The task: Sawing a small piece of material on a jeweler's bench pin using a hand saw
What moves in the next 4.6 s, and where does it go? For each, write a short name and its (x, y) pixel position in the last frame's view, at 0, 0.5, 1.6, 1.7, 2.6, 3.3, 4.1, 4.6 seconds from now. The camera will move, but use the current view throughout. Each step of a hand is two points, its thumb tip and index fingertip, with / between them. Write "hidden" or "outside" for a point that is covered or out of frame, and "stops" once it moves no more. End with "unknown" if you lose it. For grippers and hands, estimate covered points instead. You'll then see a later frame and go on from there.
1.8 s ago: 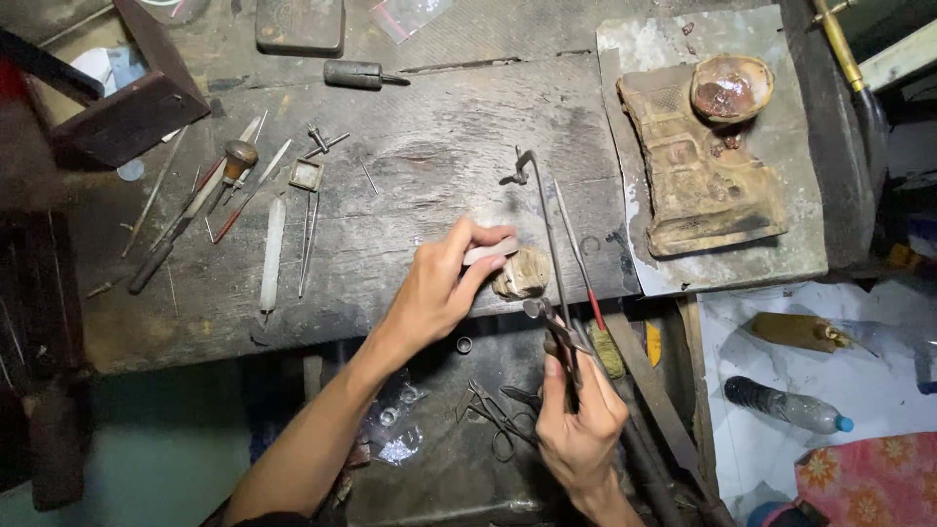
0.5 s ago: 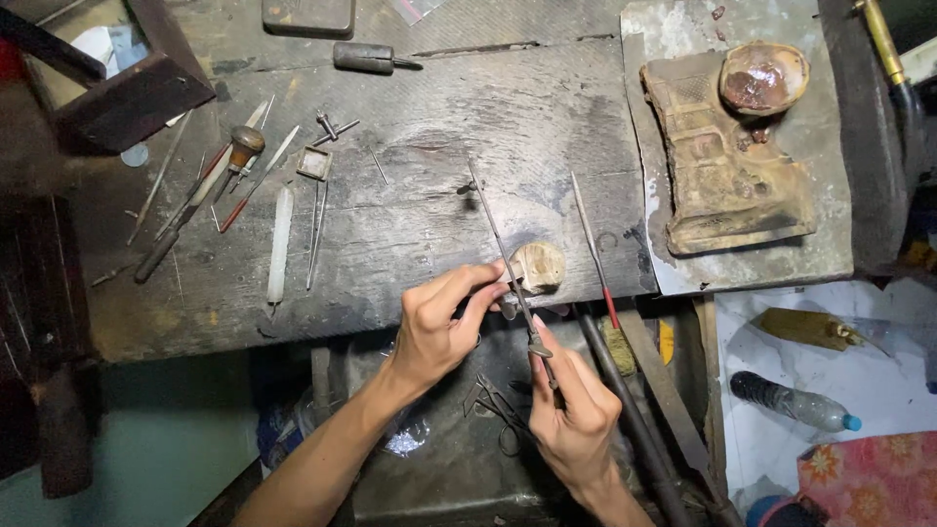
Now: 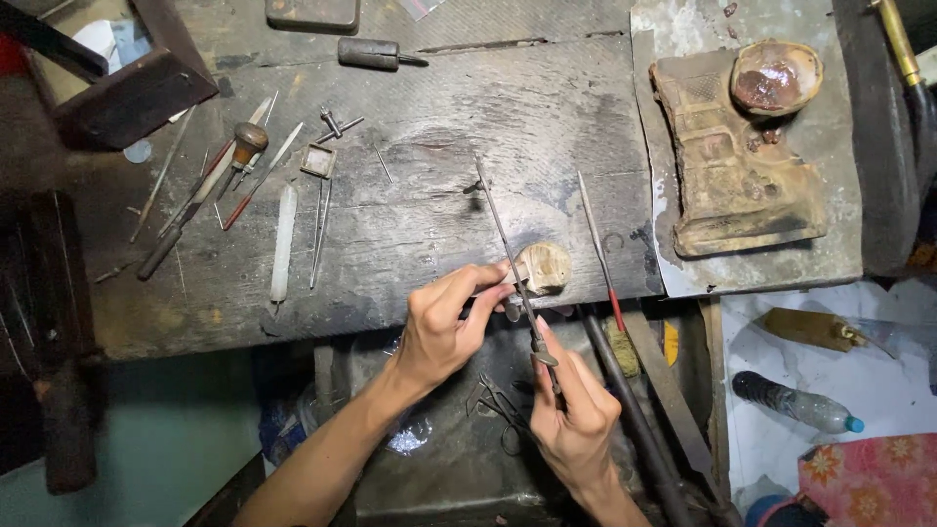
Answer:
jeweler's hand saw: (518, 281) (522, 289) (552, 272) (552, 272) (538, 279) (525, 285) (532, 310) (536, 327)
right hand: (548, 364)/(540, 329) (551, 373)/(546, 338) (544, 360)/(545, 328) (543, 360)/(544, 328) (541, 371)/(546, 343) (559, 379)/(547, 341) (568, 405)/(556, 362) (558, 403)/(557, 366)

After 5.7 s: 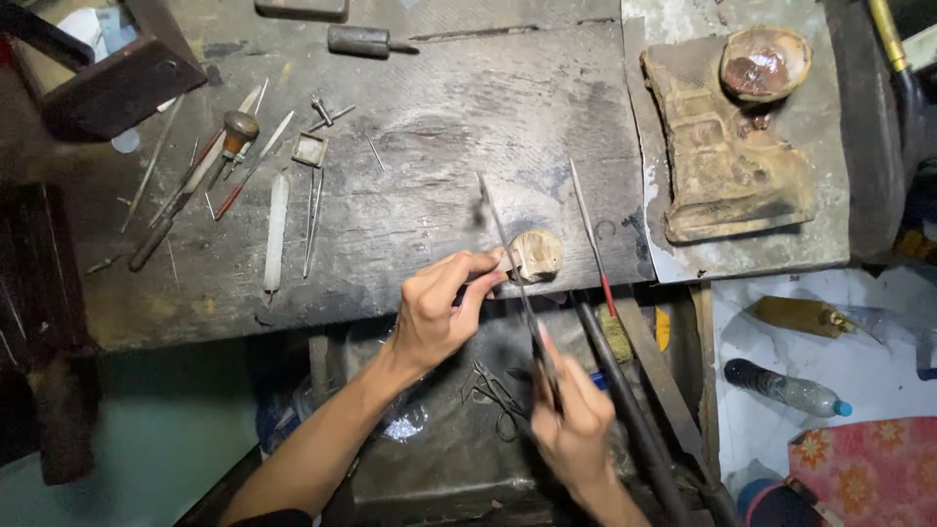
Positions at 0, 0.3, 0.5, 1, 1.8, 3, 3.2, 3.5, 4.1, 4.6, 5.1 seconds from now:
jeweler's hand saw: (521, 290) (529, 310) (521, 293) (529, 305) (514, 272) (527, 315) (510, 268) (520, 282) (529, 315) (513, 274) (526, 314)
right hand: (556, 392)/(544, 342) (547, 385)/(548, 349) (544, 373)/(543, 337) (557, 393)/(552, 353) (549, 371)/(540, 325) (562, 414)/(550, 351) (546, 364)/(539, 321) (552, 379)/(544, 334) (565, 409)/(550, 356) (545, 375)/(538, 322) (546, 402)/(548, 345)

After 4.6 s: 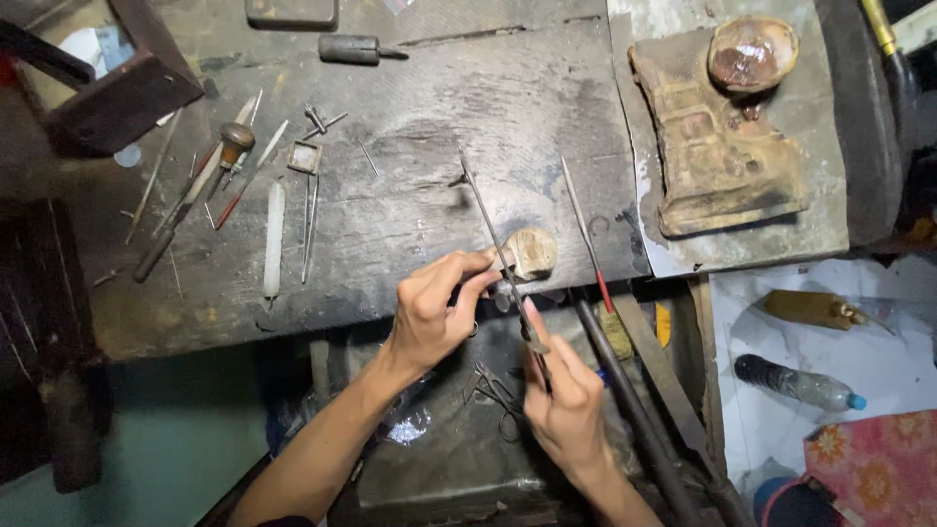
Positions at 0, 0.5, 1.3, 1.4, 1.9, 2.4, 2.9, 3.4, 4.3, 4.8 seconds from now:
jeweler's hand saw: (508, 272) (522, 311) (514, 279) (521, 288) (534, 300) (536, 297) (526, 286) (537, 308) (534, 300) (528, 307)
right hand: (543, 371)/(534, 319) (545, 399)/(544, 342) (544, 379)/(533, 331) (527, 365)/(528, 339) (543, 387)/(540, 361) (546, 387)/(542, 357) (545, 382)/(541, 354) (545, 393)/(543, 374) (542, 385)/(541, 356) (555, 393)/(548, 356)

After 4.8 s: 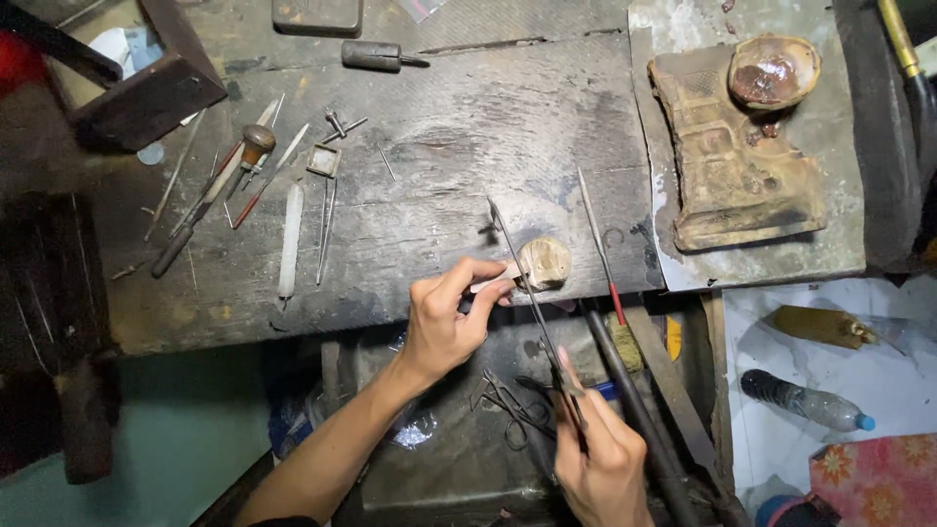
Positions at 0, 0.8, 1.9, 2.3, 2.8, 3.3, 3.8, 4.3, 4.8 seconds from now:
jeweler's hand saw: (539, 316) (537, 316) (534, 308) (544, 332) (523, 296) (541, 318) (529, 293) (543, 325) (535, 314)
right hand: (563, 403)/(557, 366) (562, 402)/(562, 355) (561, 396)/(558, 347) (568, 413)/(568, 362) (556, 388)/(553, 338) (568, 402)/(561, 356) (555, 381)/(546, 339) (566, 409)/(558, 373) (570, 409)/(549, 379)

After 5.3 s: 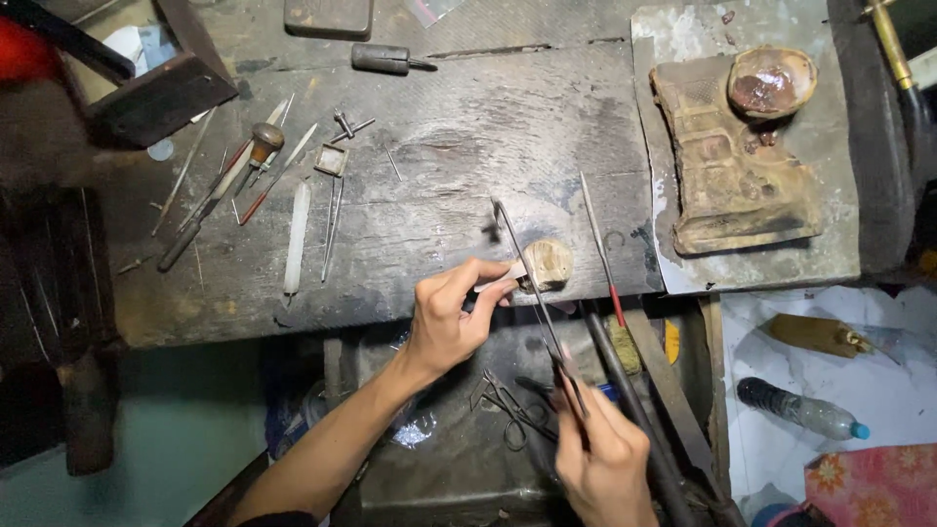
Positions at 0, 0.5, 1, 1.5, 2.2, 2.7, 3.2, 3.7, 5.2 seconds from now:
jeweler's hand saw: (545, 315) (556, 329) (538, 291) (558, 330) (543, 304) (537, 304) (547, 317) (554, 332) (534, 293)
right hand: (564, 401)/(560, 370) (571, 415)/(575, 378) (560, 393)/(558, 353) (575, 418)/(573, 380) (563, 398)/(557, 365) (564, 393)/(551, 366) (570, 407)/(556, 375) (568, 417)/(563, 385) (557, 389)/(550, 358)

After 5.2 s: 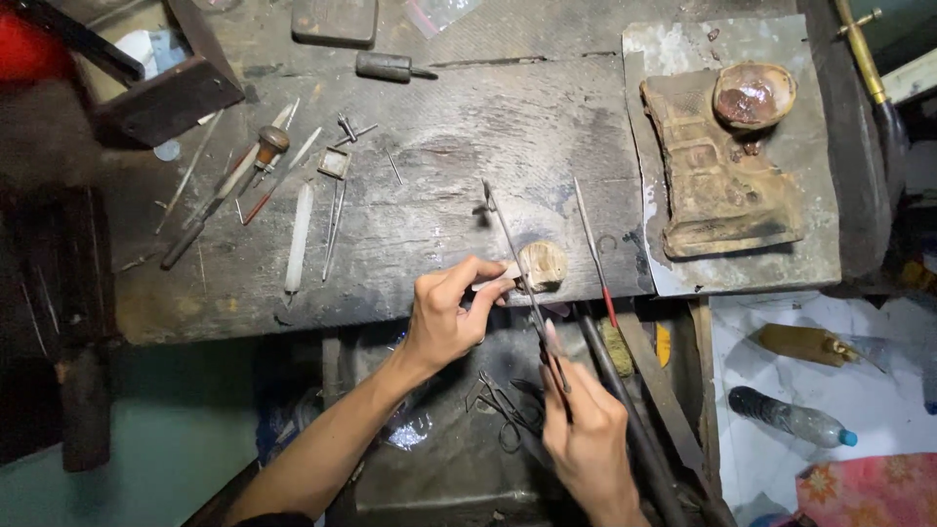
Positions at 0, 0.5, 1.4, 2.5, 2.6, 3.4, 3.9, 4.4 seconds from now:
jeweler's hand saw: (530, 294) (548, 327) (537, 311) (549, 321) (540, 293) (548, 327) (531, 303) (539, 316)
right hand: (552, 387)/(545, 357) (563, 414)/(558, 377) (543, 391)/(542, 371) (566, 407)/(564, 363) (555, 394)/(558, 352) (565, 410)/(567, 369) (551, 386)/(553, 338) (564, 402)/(554, 356)

